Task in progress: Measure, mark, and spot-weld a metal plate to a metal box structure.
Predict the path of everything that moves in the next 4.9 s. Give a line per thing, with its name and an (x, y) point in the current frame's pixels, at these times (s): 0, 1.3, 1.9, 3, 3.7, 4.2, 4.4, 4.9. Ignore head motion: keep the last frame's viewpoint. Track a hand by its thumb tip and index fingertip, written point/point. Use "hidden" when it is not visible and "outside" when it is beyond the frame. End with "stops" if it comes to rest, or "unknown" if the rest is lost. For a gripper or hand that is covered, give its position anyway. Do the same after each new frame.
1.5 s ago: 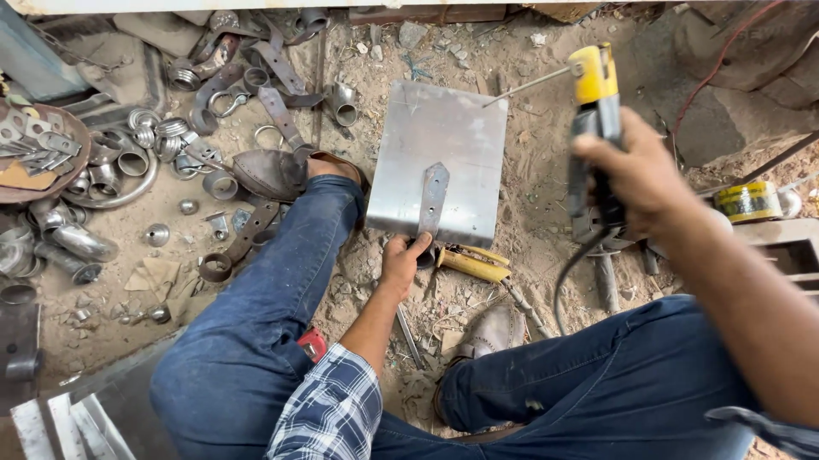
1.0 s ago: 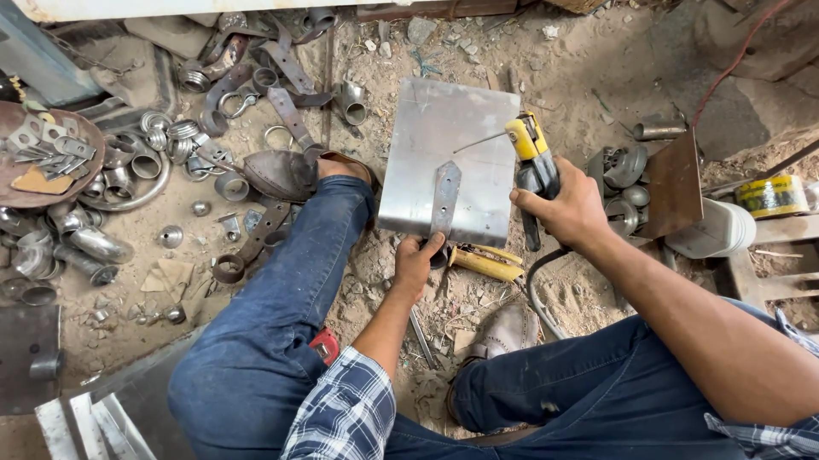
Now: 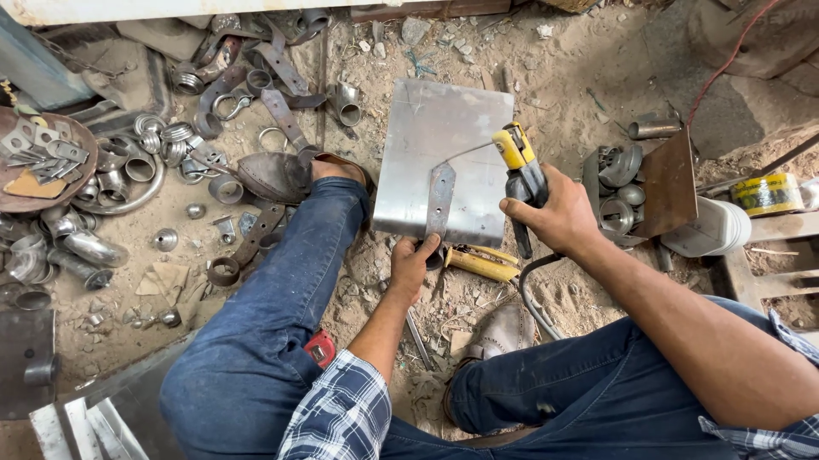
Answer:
yellow and black welding electrode holder: (522, 169) (538, 158) (538, 158) (545, 154) (542, 154) (555, 146) (543, 153) (540, 158)
right hand: (506, 207)/(532, 194) (522, 181)/(531, 180) (523, 179)/(529, 182) (531, 173)/(534, 176) (528, 176)/(533, 177) (536, 169)/(542, 168) (530, 176)/(537, 178) (527, 181)/(533, 181)

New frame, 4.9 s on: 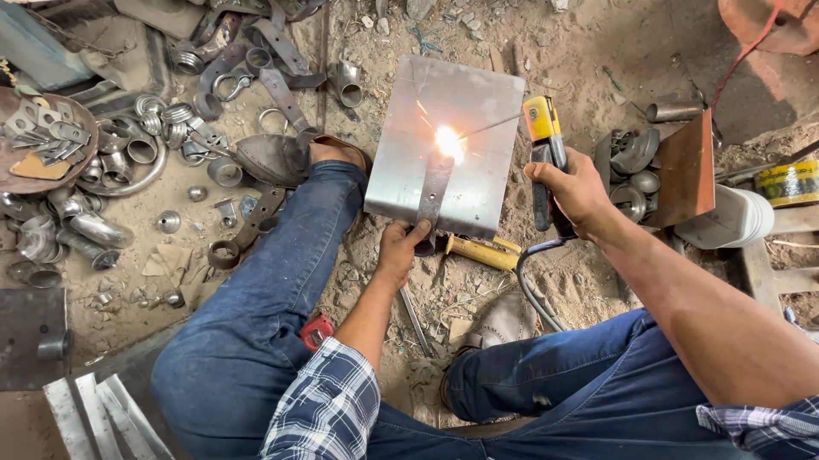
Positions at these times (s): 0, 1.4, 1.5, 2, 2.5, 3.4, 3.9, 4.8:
yellow and black welding electrode holder: (545, 144) (554, 141) (556, 139) (560, 137) (560, 137) (559, 138) (560, 135) (537, 179)
bent steel plate with strap bracket: (445, 146) (447, 144) (448, 144) (449, 142) (450, 142) (450, 143) (450, 142) (405, 132)
right hand: (531, 169)/(538, 169) (539, 164)/(544, 165) (541, 162)/(546, 162) (545, 160)/(548, 159) (544, 161)/(549, 161) (543, 161)/(547, 163) (544, 160)/(549, 161) (572, 199)/(556, 172)

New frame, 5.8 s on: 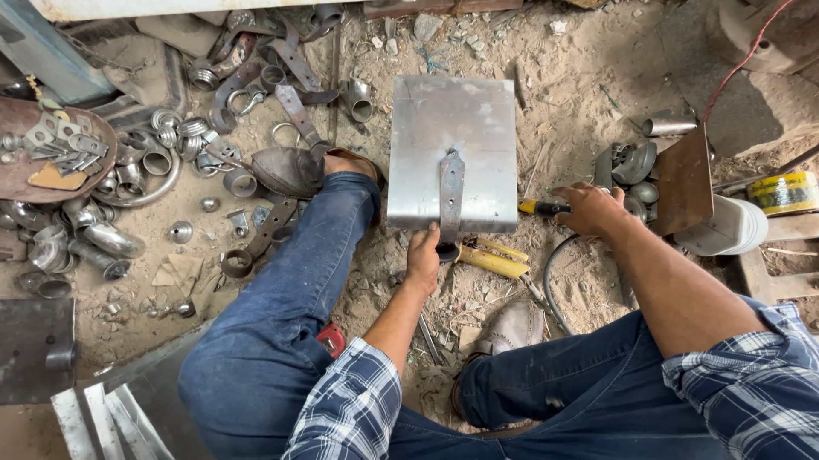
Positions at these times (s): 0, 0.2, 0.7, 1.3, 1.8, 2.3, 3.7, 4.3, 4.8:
yellow and black welding electrode holder: (553, 208) (550, 211) (581, 223) stops
bent steel plate with strap bracket: (453, 153) (454, 156) (456, 158) (477, 155) stops
blue and white tape measure: hidden hidden hidden hidden hidden hidden hidden (709, 207) (538, 237)
left hand: (433, 224)/(447, 232) (431, 225)/(442, 229) (437, 225)/(443, 235) (447, 255)/(439, 249) (449, 349)/(460, 319) (487, 289)/(522, 265) (471, 298)/(474, 297) (531, 283)/(527, 255) (475, 248)/(476, 234)
right hand: (556, 219)/(553, 191) (555, 221)/(552, 191) (559, 201)/(558, 172) (695, 369)/(686, 375) outside (656, 452)/(647, 452) outside (697, 218)/(684, 204) (536, 251)/(525, 223)

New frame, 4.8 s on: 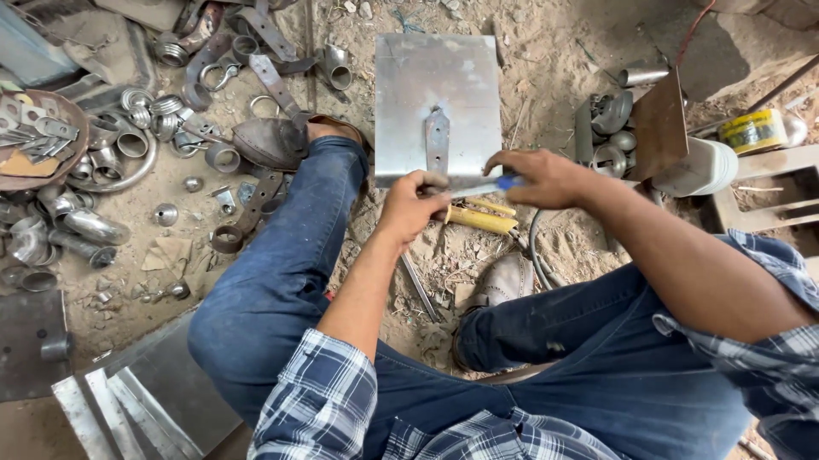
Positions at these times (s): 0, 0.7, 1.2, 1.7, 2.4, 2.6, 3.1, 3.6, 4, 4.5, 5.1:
blue and white tape measure: (509, 184) (570, 167) (568, 170) (565, 171) (563, 171) (561, 169) (559, 168) (557, 169) (572, 168) (422, 234) (372, 218)
left hand: (448, 201)/(448, 187) (420, 185)/(410, 186) (429, 176)/(436, 180) (426, 175)/(431, 179) (423, 177)/(430, 179) (424, 178)/(431, 178) (421, 178)/(430, 179) (420, 178)/(429, 180) (420, 181)/(425, 184) (412, 193)/(421, 190) (384, 202)/(389, 207)
right hand: (508, 198)/(495, 172) (558, 172)/(566, 168) (555, 177)/(561, 177) (552, 178)/(557, 177) (552, 178)/(555, 180) (549, 177)/(554, 178) (551, 176)/(553, 178) (549, 176)/(551, 177) (556, 167)/(557, 168) (420, 200)/(409, 203) (426, 209)/(442, 203)

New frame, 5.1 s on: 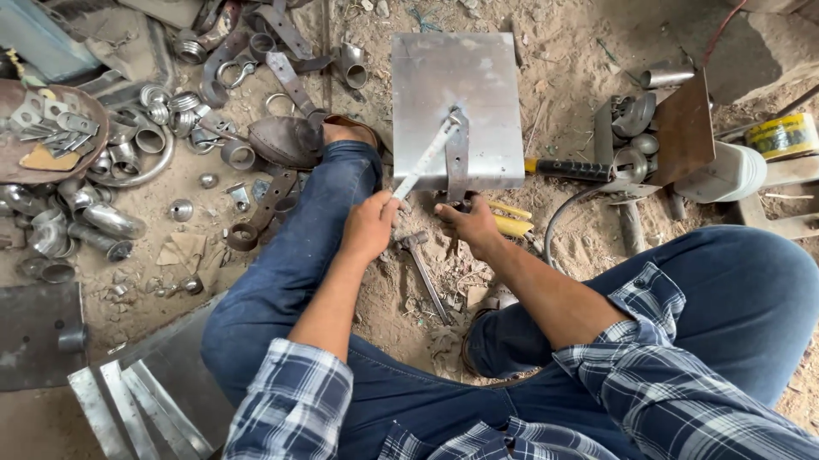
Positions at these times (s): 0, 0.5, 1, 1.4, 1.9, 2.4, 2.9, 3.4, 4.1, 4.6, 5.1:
blue and white tape measure: (384, 217) (383, 220) (388, 215) (387, 215) (397, 241) (423, 221) (416, 222) (414, 221) (400, 217) (402, 217) (406, 220)
small metal hammer: (424, 272) (424, 272) (424, 272) (424, 272) (424, 272) (424, 272) (425, 237) (419, 247) (438, 250) (435, 235) (456, 225)
left hand: (396, 202)/(401, 207) (400, 212)/(396, 216) (394, 211)/(397, 218) (395, 209)/(397, 215) (420, 185)/(413, 193) (436, 171)/(434, 185) (421, 162)/(419, 172) (430, 167)/(426, 177) (423, 173)/(419, 185) stops
right hand: (438, 210)/(453, 204) (471, 200)/(481, 183) (477, 199)/(492, 176) (475, 200)/(493, 176) (474, 199)/(495, 178) (463, 227)/(490, 214) (423, 262)/(431, 252) (416, 263)/(426, 245) (431, 249)/(433, 236) (440, 243)/(439, 231) (452, 240)/(452, 233)

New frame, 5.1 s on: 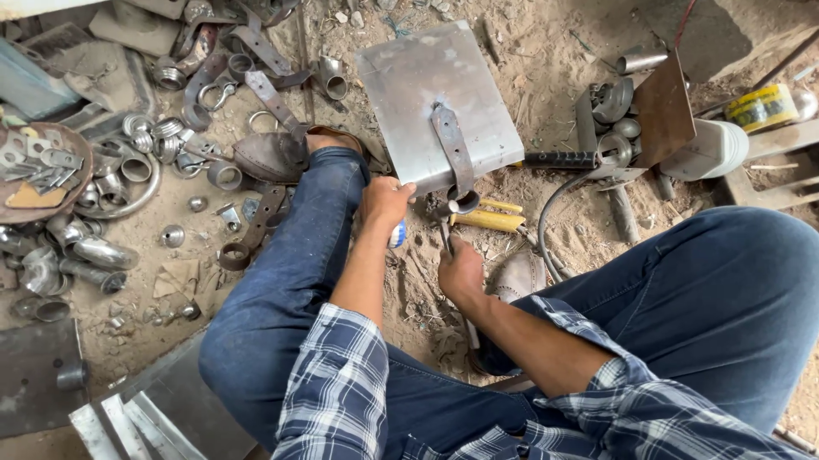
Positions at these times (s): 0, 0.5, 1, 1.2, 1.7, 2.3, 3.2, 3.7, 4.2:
blue and white tape measure: (397, 234) (391, 231) (393, 231) (393, 233) (388, 232) (390, 233) (383, 235) (391, 258) (425, 220)
small metal hammer: (448, 243) (436, 242) (429, 252) (443, 240) (427, 251) (456, 202) (466, 196) (431, 283) (429, 316)
left hand: (412, 186)/(409, 199) (410, 185)/(406, 197) (410, 185)/(406, 198) (411, 186)/(408, 197) (407, 183)/(403, 195) (409, 182)/(402, 196) (396, 180)/(393, 186) (419, 201)/(418, 206) (446, 212)/(418, 210)
right hand: (445, 249)/(444, 242) (436, 246)/(435, 253) (436, 251)/(433, 252) (444, 244)/(441, 251) (439, 248)/(432, 244) (458, 203)/(451, 219) (459, 190)/(455, 210) (428, 240)/(422, 243) (446, 210)/(411, 216)

